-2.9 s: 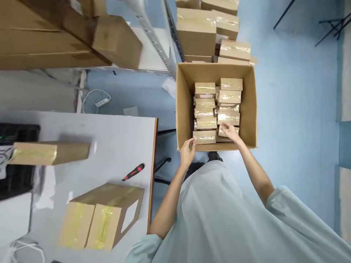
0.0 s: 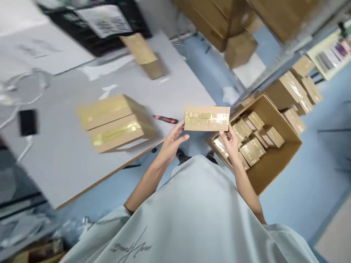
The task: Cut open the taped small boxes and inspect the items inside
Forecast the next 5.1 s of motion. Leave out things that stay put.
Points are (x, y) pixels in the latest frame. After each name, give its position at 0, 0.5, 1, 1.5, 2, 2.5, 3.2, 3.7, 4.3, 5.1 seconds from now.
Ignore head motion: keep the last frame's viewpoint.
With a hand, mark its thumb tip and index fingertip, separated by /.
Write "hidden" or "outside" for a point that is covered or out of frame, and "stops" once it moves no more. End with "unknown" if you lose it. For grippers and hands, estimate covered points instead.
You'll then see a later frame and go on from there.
small taped cardboard box: (207, 118) (85, 121) (73, 134) (97, 129) (97, 129) (97, 129) (97, 129) (97, 129) (97, 129) (65, 95)
small taped cardboard box: (274, 137) (274, 137) (274, 137) (274, 137) (274, 137) (269, 136) (185, 124) outside (52, 133) (34, 115)
left hand: (190, 136)/(188, 120) (13, 157)/(14, 139) (90, 133)/(88, 121) (233, 149)/(236, 143) (257, 141)/(260, 136) (257, 139)/(257, 131) (166, 154)/(151, 128) outside (33, 136)/(31, 126) (13, 114)/(19, 105)
right hand: (220, 131)/(226, 118) (82, 136)/(101, 112) (140, 132)/(149, 120) (247, 146)/(247, 142) (266, 147)/(269, 149) (271, 142)/(274, 143) (209, 142)/(221, 128) (12, 151)/(32, 104) (63, 120)/(85, 107) (48, 104)/(73, 97)

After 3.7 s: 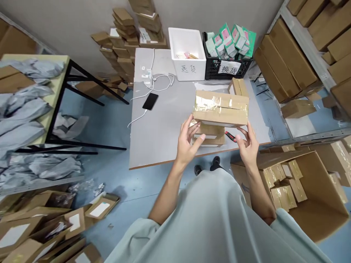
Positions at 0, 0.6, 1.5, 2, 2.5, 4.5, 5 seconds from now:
small taped cardboard box: (207, 131) (207, 131) (208, 104) (224, 84) (224, 93) (226, 89) (226, 89)
small taped cardboard box: (221, 109) (208, 124) (208, 112) (214, 89) (212, 93) (213, 89) (213, 89)
larger taped cardboard box: (211, 141) (211, 141) (211, 141) (211, 141) (211, 141) (188, 116) (181, 92)
larger taped cardboard box: (209, 118) (209, 118) (209, 118) (209, 118) (209, 118) (202, 106) (199, 91)
left hand: (205, 135)/(194, 115) (192, 121)/(188, 114) (192, 107)/(192, 102) (214, 79)/(212, 76) (218, 88)/(218, 83) (199, 133)/(189, 116) (184, 111)/(182, 94)
right hand: (236, 136)/(247, 118) (218, 121)/(218, 115) (217, 111)/(216, 108) (220, 88)/(221, 91) unknown

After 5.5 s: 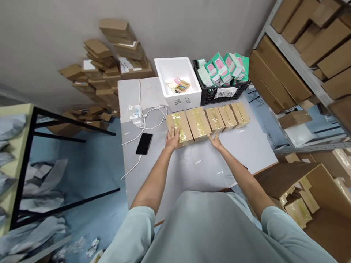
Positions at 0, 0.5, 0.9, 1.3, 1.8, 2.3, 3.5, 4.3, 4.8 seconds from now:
small taped cardboard box: (240, 114) (238, 113) (238, 114) (254, 133) (212, 170) (211, 179) (211, 175) (213, 178) (210, 173)
left hand: (188, 146)/(178, 127) (185, 143)/(177, 128) (214, 157)/(213, 144) (213, 173)/(206, 163) (201, 180)/(195, 171) (200, 185)/(197, 180) (204, 194)/(198, 183) (201, 187)/(197, 183) (192, 186)/(190, 182)
right hand: (207, 132)/(214, 130) (234, 124)/(241, 119) (234, 122)/(239, 118) (250, 145)/(258, 140) (225, 179)/(220, 167) (216, 170)/(217, 159) (225, 182)/(222, 175) (225, 172)/(227, 175) (228, 168)/(225, 164)

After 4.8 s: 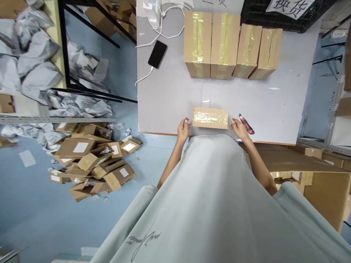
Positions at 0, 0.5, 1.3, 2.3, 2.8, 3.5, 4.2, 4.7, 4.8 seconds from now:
small taped cardboard box: (210, 118) (210, 118) (211, 117) (206, 116) (205, 111) (222, 112) (211, 116) (222, 120) (222, 120)
left hand: (188, 120)/(188, 117) (199, 127)/(197, 118) (197, 122)/(196, 119) (190, 119)/(188, 114) (191, 115)/(189, 109) (205, 111)/(207, 111) (196, 115)/(198, 115) (204, 113)/(205, 116) (205, 115)/(205, 117)
right hand: (231, 122)/(230, 119) (223, 131)/(222, 124) (224, 122)/(222, 121) (222, 123)/(221, 114) (216, 122)/(215, 111) (234, 114)/(233, 109) (221, 118)/(216, 118) (239, 121)/(238, 116) (234, 124)/(235, 118)

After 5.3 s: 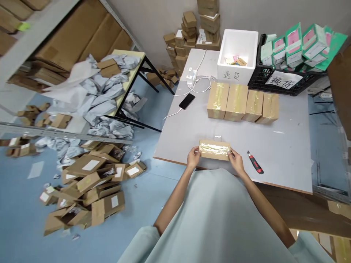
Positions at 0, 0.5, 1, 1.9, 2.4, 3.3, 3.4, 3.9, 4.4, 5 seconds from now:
small taped cardboard box: (214, 150) (220, 150) (219, 147) (212, 145) (220, 146) stops
small taped cardboard box: (270, 108) (270, 108) (270, 108) (270, 108) (270, 108) (269, 106) (273, 106) (293, 110) stops
small taped cardboard box: (254, 105) (254, 105) (254, 105) (254, 105) (254, 105) (255, 103) (258, 103) (277, 106) stops
larger taped cardboard box: (218, 99) (218, 99) (218, 99) (218, 99) (218, 99) (218, 98) (222, 98) (239, 100) (240, 99) (235, 108)
larger taped cardboard box: (236, 102) (236, 102) (236, 102) (236, 102) (236, 102) (237, 100) (241, 100) (259, 103) (260, 107) (260, 107)
red and black utility knife: (256, 163) (256, 163) (256, 163) (256, 163) (256, 163) (256, 163) (256, 163) (256, 163) (254, 157) (246, 161)
right hand: (228, 151)/(227, 147) (237, 150)/(236, 150) (225, 149)/(228, 147) (228, 146)/(232, 146) (234, 151)/(235, 150) (264, 117)/(270, 120) (267, 118)/(270, 120) (284, 122)/(287, 124) (249, 154)/(253, 152) (246, 155)/(247, 155)

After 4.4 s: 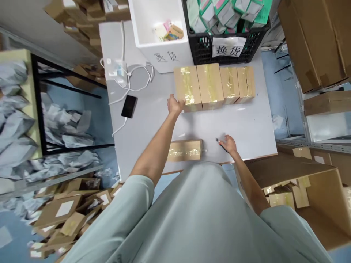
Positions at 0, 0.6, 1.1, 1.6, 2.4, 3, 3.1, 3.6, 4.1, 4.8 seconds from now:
larger taped cardboard box: (188, 88) (181, 104) stops
red and black utility knife: (223, 145) (215, 154) (179, 158) (172, 157) (200, 157) (213, 162) (213, 161) (210, 161) (210, 160) (210, 157)
left hand: (187, 101)/(175, 93) (172, 151)/(167, 138) (174, 161)/(175, 145) (174, 160)/(175, 144) (177, 157)/(176, 143) (178, 158)/(178, 144) (178, 158)/(178, 144) (177, 159)/(178, 145) (187, 152)/(180, 143) (186, 150)/(180, 144)
right hand: (219, 142)/(224, 137) (215, 146)/(217, 144) (181, 155)/(190, 154) (173, 155)/(183, 152) (198, 153)/(203, 152) (206, 157)/(213, 154) (207, 157)/(214, 154) (209, 159)/(214, 158) (206, 157)/(210, 155) (204, 156)/(209, 153)

